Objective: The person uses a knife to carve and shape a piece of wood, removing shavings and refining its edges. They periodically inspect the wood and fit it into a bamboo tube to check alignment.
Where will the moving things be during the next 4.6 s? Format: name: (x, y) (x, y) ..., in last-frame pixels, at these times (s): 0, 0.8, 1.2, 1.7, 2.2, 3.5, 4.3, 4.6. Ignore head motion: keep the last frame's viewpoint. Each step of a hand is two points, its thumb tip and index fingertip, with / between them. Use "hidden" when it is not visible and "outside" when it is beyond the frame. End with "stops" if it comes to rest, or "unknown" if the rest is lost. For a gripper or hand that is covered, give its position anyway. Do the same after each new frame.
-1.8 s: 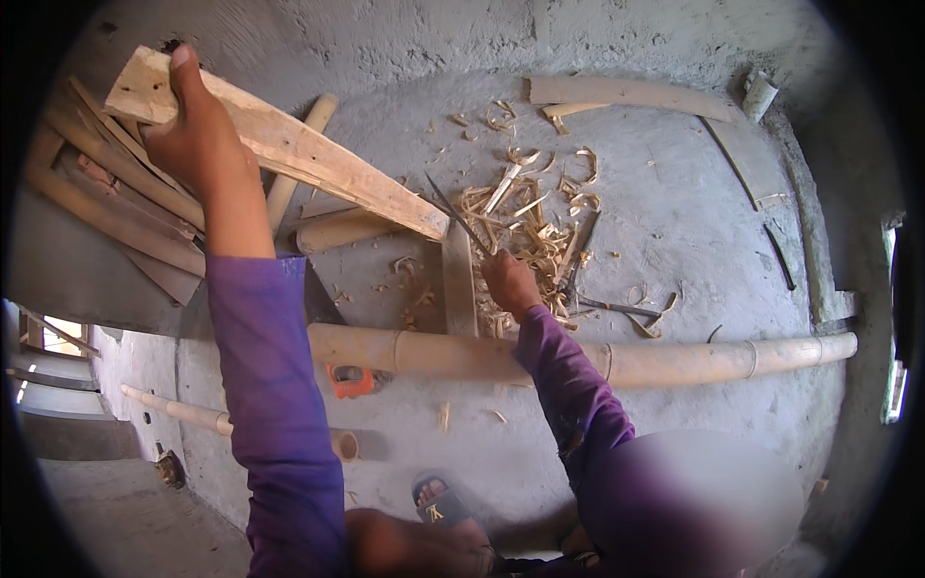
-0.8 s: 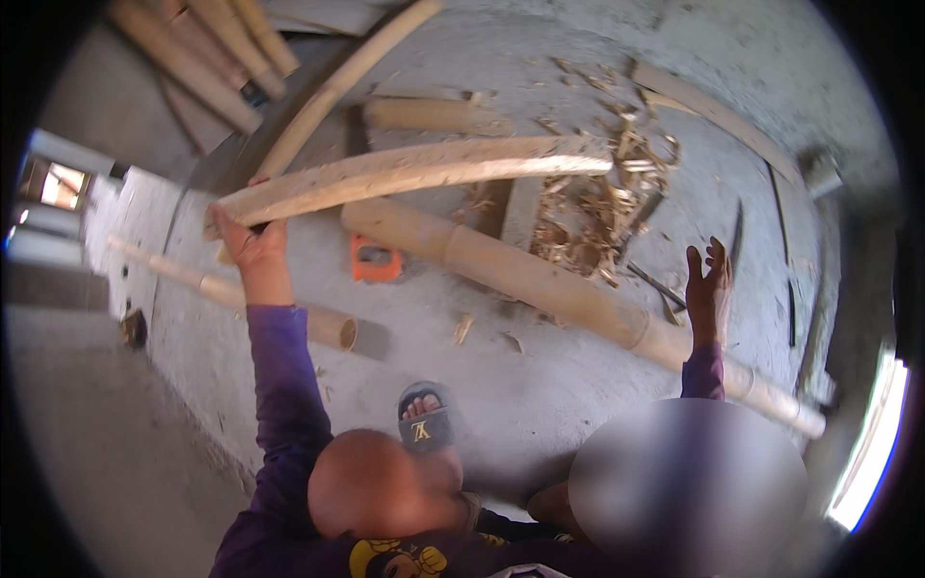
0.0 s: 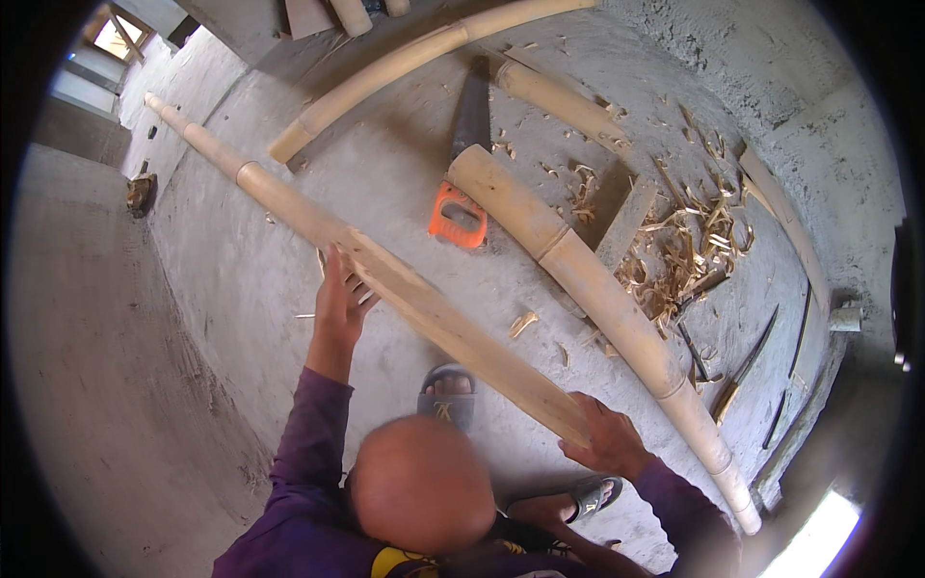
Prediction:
carved wooden plank: (455, 332) (312, 209) (298, 223) (328, 216) (361, 221) (351, 202) (317, 205) (325, 210)
thick bamboo tube: (622, 321) (622, 318) (622, 339) (622, 364) (622, 386) (589, 391) (567, 407) (563, 404)
left hand: (324, 248)/(355, 251) (171, 207)/(208, 184) (162, 252)/(192, 218) (174, 191)/(210, 168) (198, 171)/(233, 157) (262, 129)/(296, 129) (252, 141)/(286, 130) (256, 146)/(278, 135)
right hand: (568, 445)/(576, 396) (563, 295)/(594, 233) (601, 358)/(623, 300) (604, 417)/(633, 348) (599, 429)/(622, 374) (567, 413)/(587, 351) (560, 423)/(582, 360) (564, 426)/(585, 363)

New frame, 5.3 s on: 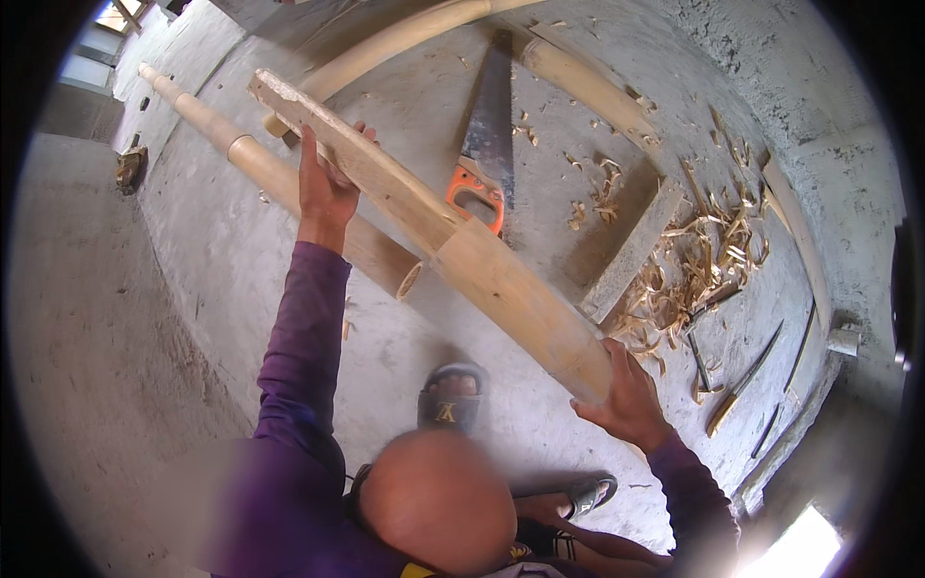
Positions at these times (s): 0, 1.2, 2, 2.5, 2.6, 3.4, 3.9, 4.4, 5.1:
carved wooden plank: (369, 166) (383, 157) (342, 167) (363, 158) (368, 160) (370, 190) (344, 197) (331, 240) (355, 236)
thick bamboo tube: (581, 364) (572, 333) (575, 381) (589, 367) (590, 369) (569, 378) (552, 383) (532, 402) (531, 375)
long bamboo pole: (260, 163) (260, 163) (178, 121) (181, 74) (180, 71) (198, 73) (201, 91) (200, 120) (224, 127)
left hand: (302, 129)/(339, 126) (371, 234)/(362, 242) (213, 133)/(225, 139) (212, 74)/(221, 80) (209, 67)/(216, 76) (228, 69)/(238, 73) (235, 94)/(244, 102) (235, 140)/(243, 150) (273, 147)/(279, 154)
right hand: (579, 403)/(603, 344) (579, 380)/(598, 324) (589, 443)/(610, 370) (602, 436)/(626, 370) (603, 433)/(625, 372) (586, 421)/(602, 385) (571, 426)/(577, 384) (546, 447)/(557, 386) (545, 417)/(554, 356)

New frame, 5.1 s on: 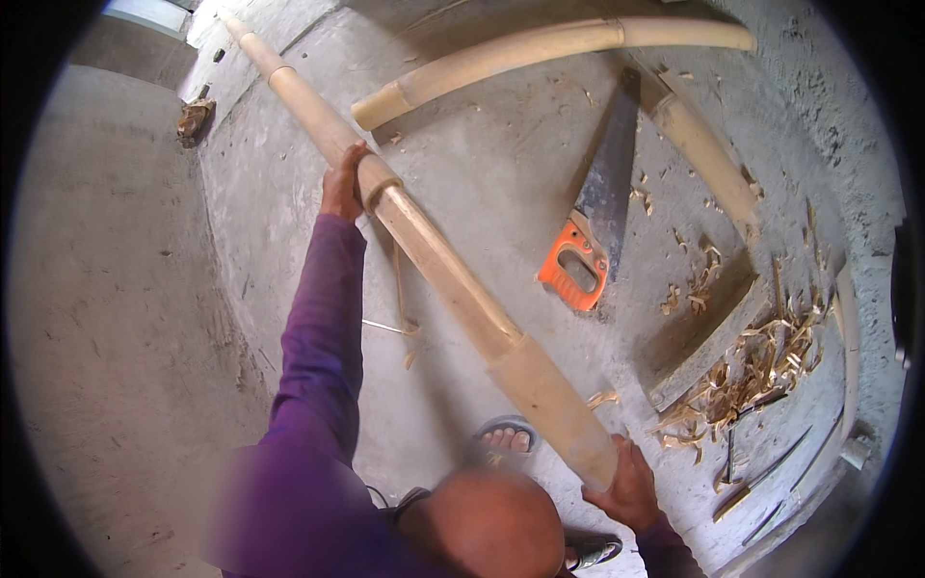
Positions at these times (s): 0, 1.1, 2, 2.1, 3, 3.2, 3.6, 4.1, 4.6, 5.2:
carved wooden plank: (445, 272) (456, 280) hidden hidden hidden hidden (461, 313) (434, 306) (433, 312) (443, 309)
thick bamboo tube: (585, 445) (593, 453) (641, 512) (646, 513) (627, 508) (599, 459) (592, 464) (574, 476) (558, 484) (579, 468)
long bamboo pole: (306, 107) (336, 143) (374, 203) (377, 195) (333, 163) (331, 147) (326, 151) stops
left hand: (361, 142)/(366, 148) (395, 207)/(407, 205) (434, 227)/(418, 195) (423, 221)/(406, 188) (437, 271)/(424, 225) (437, 249)/(428, 239) (426, 240)/(422, 242) (367, 246)/(422, 241) (379, 230)/(398, 227) (408, 234)/(377, 238)
right hand: (586, 487)/(612, 433) (591, 490)/(618, 428) (550, 457)/(581, 409) (556, 461)/(588, 415) (611, 529)/(656, 497) (625, 531)/(655, 508) (617, 531)/(641, 507) (596, 549)/(617, 524) (586, 559)/(591, 530) (598, 534)/(632, 503)

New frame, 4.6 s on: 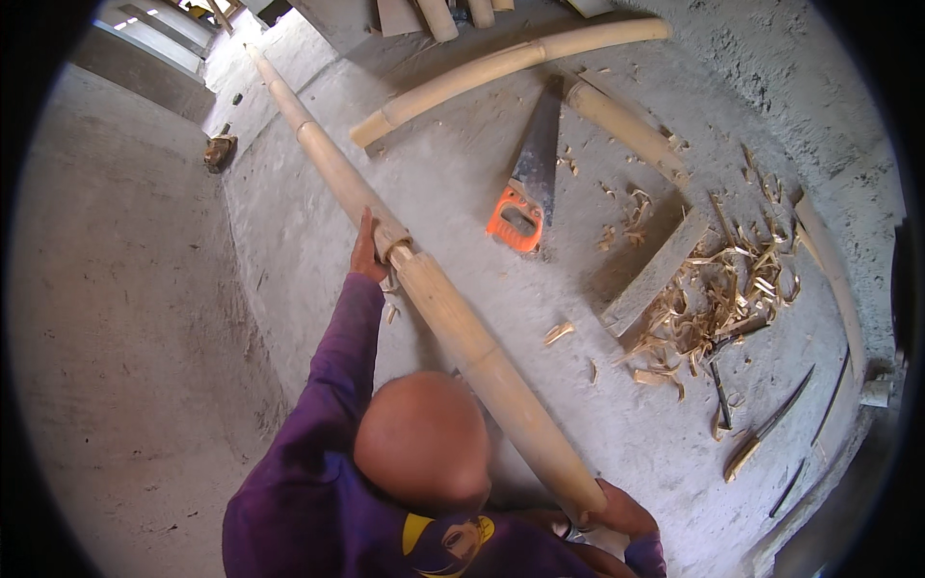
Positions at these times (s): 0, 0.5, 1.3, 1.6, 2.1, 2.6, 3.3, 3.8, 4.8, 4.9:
thick bamboo tube: (535, 433) (555, 418) (547, 388) (553, 399) (629, 487) (672, 526) (650, 509) (645, 501) (628, 443) (632, 437)
left hand: (366, 210)/(383, 214) (388, 213)/(367, 223) (499, 274)/(483, 248) (498, 277)/(486, 261) (543, 377)/(566, 353) (517, 386)/(566, 359) (511, 375)/(541, 357) (515, 373)/(532, 356) (363, 219)/(357, 236) (374, 219)/(375, 234)
right hand: (574, 515)/(579, 489) (589, 496)/(621, 459) (691, 492)/(704, 468) (730, 529)/(739, 540) (658, 554)/(648, 564) (666, 542)/(662, 561) (592, 470)/(626, 456) (574, 473)/(618, 443) (592, 492)/(634, 461) (599, 486)/(639, 460)

